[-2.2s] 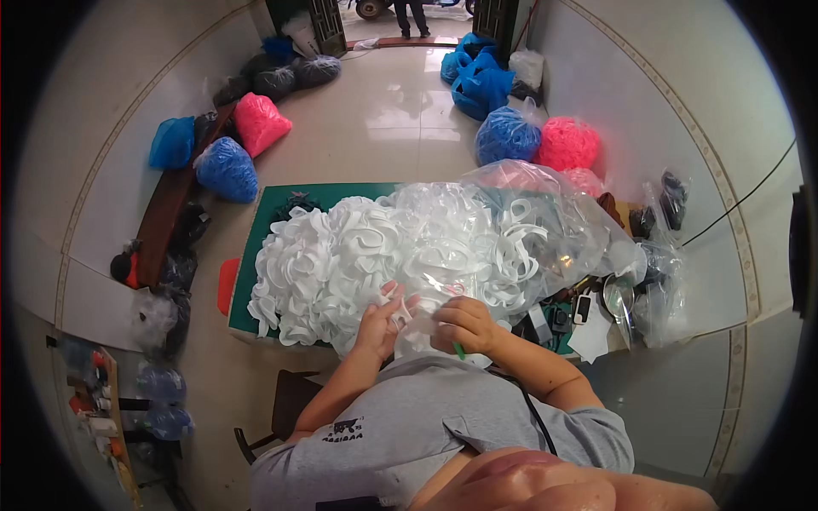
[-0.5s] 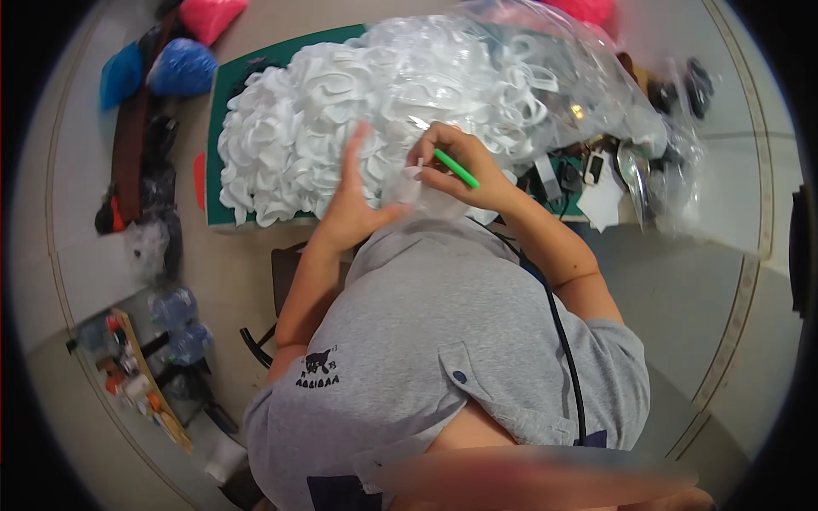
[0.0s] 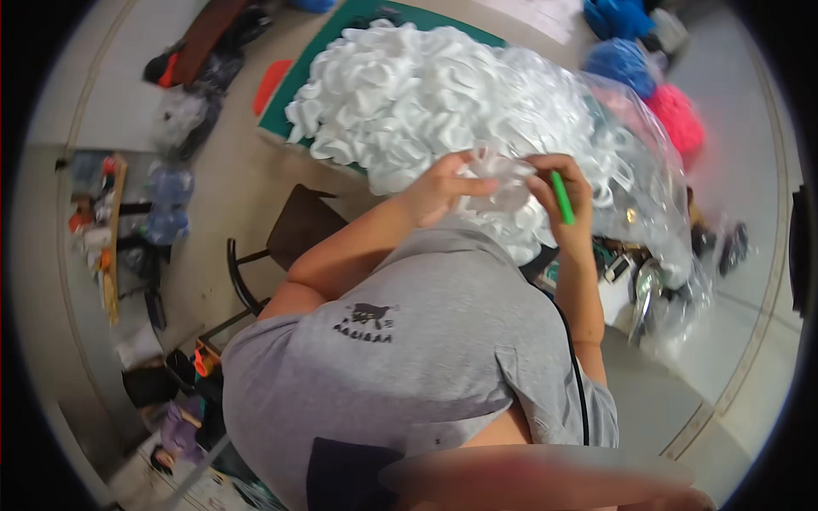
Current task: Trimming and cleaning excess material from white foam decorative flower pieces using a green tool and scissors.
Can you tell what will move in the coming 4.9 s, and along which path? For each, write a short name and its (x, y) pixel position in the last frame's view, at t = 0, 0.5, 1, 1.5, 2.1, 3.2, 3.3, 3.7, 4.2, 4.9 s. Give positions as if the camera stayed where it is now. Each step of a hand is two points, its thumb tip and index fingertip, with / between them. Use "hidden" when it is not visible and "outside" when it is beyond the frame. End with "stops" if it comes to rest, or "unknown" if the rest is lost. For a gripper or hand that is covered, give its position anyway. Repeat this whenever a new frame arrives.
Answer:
green-handled trimming tool: (561, 197) (545, 213) (646, 221) (617, 204) (594, 198) (530, 209) (530, 211) (561, 199) (573, 195) (561, 211)
white foam piece: (498, 181) (490, 176) (595, 176) (574, 169) (534, 190) (479, 213) (475, 212) (474, 170) (499, 156) (531, 152)
left hand: (495, 184)/(504, 165) (491, 163)/(492, 154) (437, 130)/(443, 131) (521, 183)/(529, 173) (513, 148)/(527, 157) (495, 154)/(507, 163) (493, 153)/(505, 162) (465, 120)/(485, 134) (456, 105)/(487, 117) (504, 177)/(511, 167)
right hand: (530, 179)/(535, 166) (518, 179)/(519, 177) (640, 179)/(630, 160) (602, 165)/(593, 149) (573, 167)/(563, 160) (514, 181)/(517, 161) (512, 182)/(511, 164) (537, 172)/(540, 155) (532, 191)/(529, 178) (525, 181)/(535, 176)

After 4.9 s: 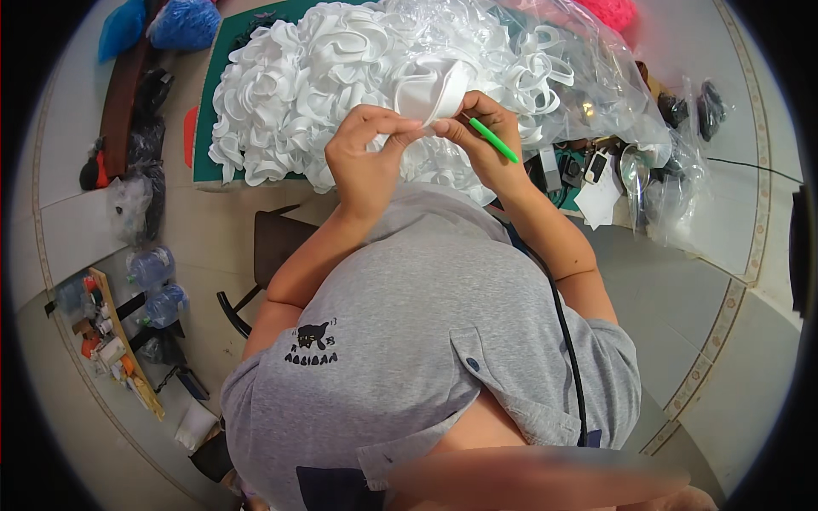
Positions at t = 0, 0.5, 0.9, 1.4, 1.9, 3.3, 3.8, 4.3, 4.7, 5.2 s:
green-handled trimming tool: (492, 139) (519, 134) (511, 143) (508, 154) (503, 156) (512, 154) (469, 175) (481, 177) (459, 193) (509, 141)
white foam piece: (431, 92) (455, 120) (447, 120) (440, 138) (426, 120) (421, 147) (416, 153) (413, 144) (404, 168) (397, 114)
left hand: (413, 131)/(414, 118) (358, 111)/(361, 109) (421, 152)/(421, 142) (391, 124)/(389, 132) (397, 139)/(400, 117) (372, 137)/(411, 128) (380, 135)/(407, 133) (376, 121)/(404, 114) (387, 127)/(401, 127) (386, 121)/(393, 100)
right hand: (438, 125)/(448, 114) (474, 131)/(461, 97) (456, 142)/(455, 114) (450, 161)/(453, 148) (451, 145)/(454, 134) (461, 114)/(460, 102) (439, 135)/(427, 122) (440, 145)/(432, 124) (432, 164)/(408, 146) (462, 108)/(440, 76)

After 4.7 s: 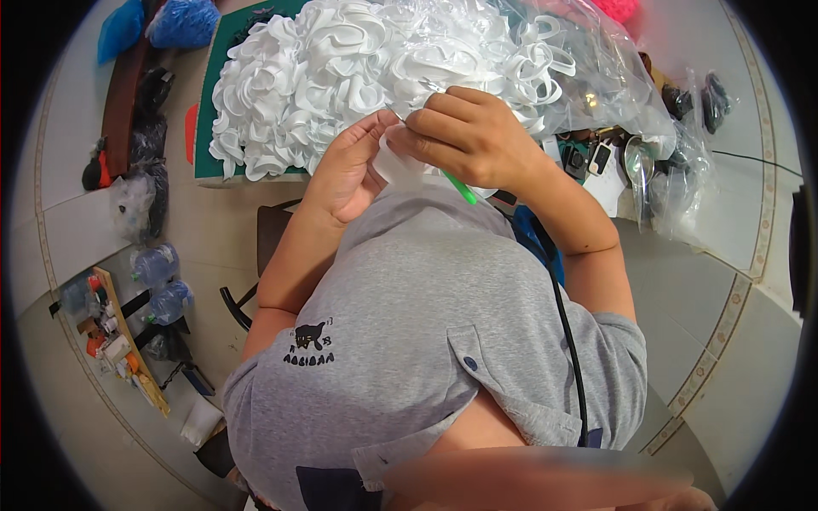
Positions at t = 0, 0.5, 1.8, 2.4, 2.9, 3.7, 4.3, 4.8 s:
green-handled trimming tool: (456, 183) (506, 128) (589, 43) (598, 51) (457, 119) (473, 127) (457, 126) (497, 96)
white foam piece: (400, 158) (392, 104) (404, 86) (395, 127) (397, 123) (434, 134) hidden hidden
white foam piece: hidden hidden hidden hidden hidden (359, 147) (375, 95) (398, 113)
left hand: (382, 118)/(397, 117) (380, 111)/(388, 90) (342, 141)/(345, 120) (371, 136)/(388, 108) (374, 122)/(386, 109) (361, 156)/(347, 137) (357, 82)/(353, 86) (355, 92)/(366, 82)
right hand: (428, 153)/(403, 135) (456, 95)/(433, 64) (556, 17)/(546, 12) (568, 18)/(552, 14) (429, 126)/(429, 125) (461, 121)/(468, 109) (439, 113)/(432, 103) (445, 88)/(437, 86)

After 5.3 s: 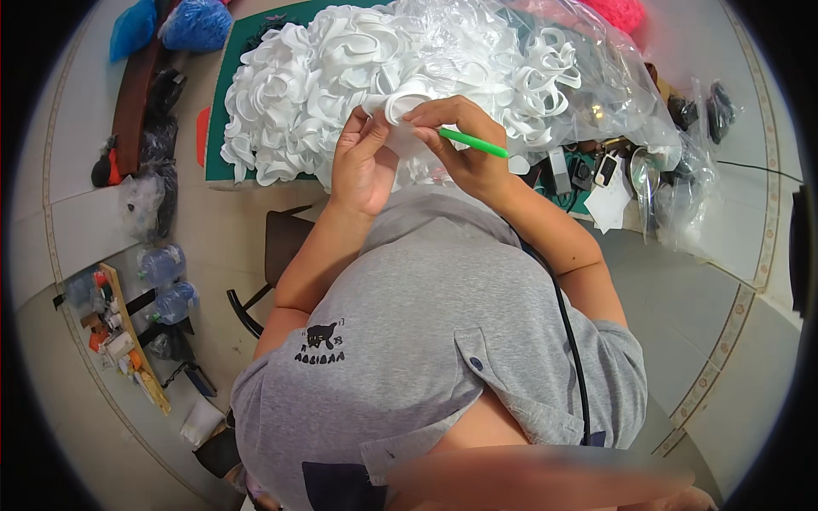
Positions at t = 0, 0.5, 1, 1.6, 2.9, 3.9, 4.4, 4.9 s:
green-handled trimming tool: (472, 142) (463, 150) (474, 150) (461, 147) (479, 145) (582, 77) (526, 82) (456, 161)
white foam piece: (404, 123) (404, 168) (397, 158) (413, 150) (406, 116) (418, 125) (373, 141) (389, 136)
left hand: (384, 119)/(379, 103) (389, 118)/(399, 105) (385, 121)/(404, 112) (392, 117)/(408, 109) (389, 124)/(391, 107) (326, 107)/(339, 118) (324, 112)/(337, 104) (345, 105)/(360, 93)
right hand: (423, 129)/(424, 121) (437, 120)/(417, 99) (445, 111)/(427, 95) (435, 117)/(423, 100) (426, 140)/(428, 129) (572, 70)/(556, 60) (501, 84)/(495, 88) (428, 140)/(426, 129)

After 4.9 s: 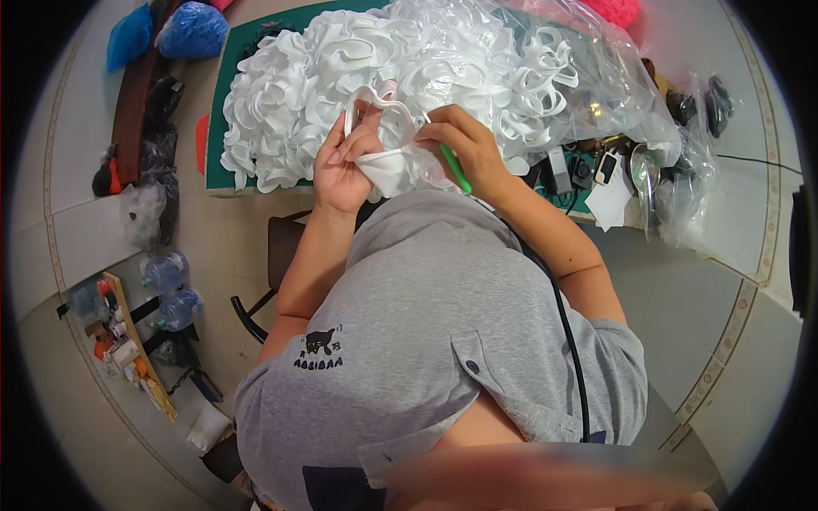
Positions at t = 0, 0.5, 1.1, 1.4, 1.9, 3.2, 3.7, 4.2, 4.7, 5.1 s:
green-handled trimming tool: (454, 166) (460, 159) (463, 143) (482, 143) (468, 154) (496, 137) (465, 166) (460, 133) (460, 161) (555, 86)
white foam piece: (386, 143) (392, 139) (386, 120) (399, 127) (385, 135) (411, 141) (398, 144) (407, 153) (410, 154) (448, 103)
left hand: (341, 113)/(356, 101) (343, 117)/(356, 107) (342, 117)/(379, 97) (387, 125)/(393, 93) (415, 161)/(382, 97) (391, 134)/(416, 126) (389, 133)/(393, 130) (386, 137)/(393, 121) (387, 131)/(409, 116) (355, 146)/(367, 141)
right hand: (425, 146)/(423, 136) (422, 140)/(430, 130) (434, 114)/(439, 115) (441, 121)/(444, 110) (442, 130)/(434, 119) (453, 124)/(468, 117) (428, 155)/(421, 143) (430, 134)/(428, 123) (437, 153)/(435, 133) (535, 66)/(533, 61)

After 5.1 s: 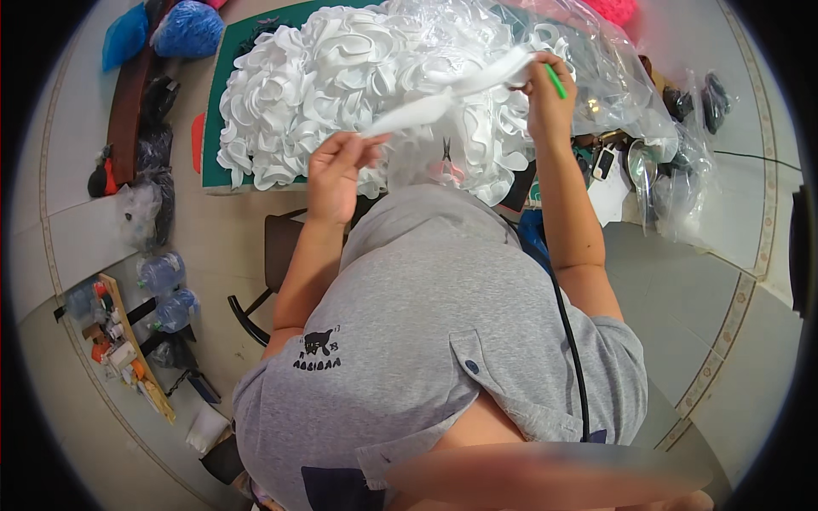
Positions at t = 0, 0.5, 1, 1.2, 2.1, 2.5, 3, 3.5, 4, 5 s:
green-handled trimming tool: (555, 80) (581, 85) (554, 97) (482, 128) (479, 139) (442, 151) (454, 155) (479, 139) (482, 156) (494, 136)
white foam piece: (447, 97) (519, 78) (543, 58) stops
white foam piece: hidden hidden (406, 125) (441, 120) (364, 145) (380, 189) hidden hidden hidden hidden
white foam piece: hidden hidden hidden hidden hidden hidden (338, 159) (401, 129) (409, 120) (401, 122)
left hand: (355, 140)/(367, 136) (369, 181)/(361, 163) (404, 128)/(393, 110) (424, 138)/(412, 117) (328, 151)/(333, 136) (349, 180)/(354, 164) (335, 154)/(331, 151) (360, 132)/(382, 106) (380, 142)/(391, 120) (384, 136)/(386, 118)
right hand: (534, 61)/(532, 56) (558, 62)/(558, 59) (528, 89)/(534, 82) (466, 124)/(476, 112) (449, 139)/(460, 136) (437, 151)/(432, 138) (441, 146)/(433, 132) (438, 120)/(431, 103) (442, 123)/(441, 113) (431, 142)/(431, 131)

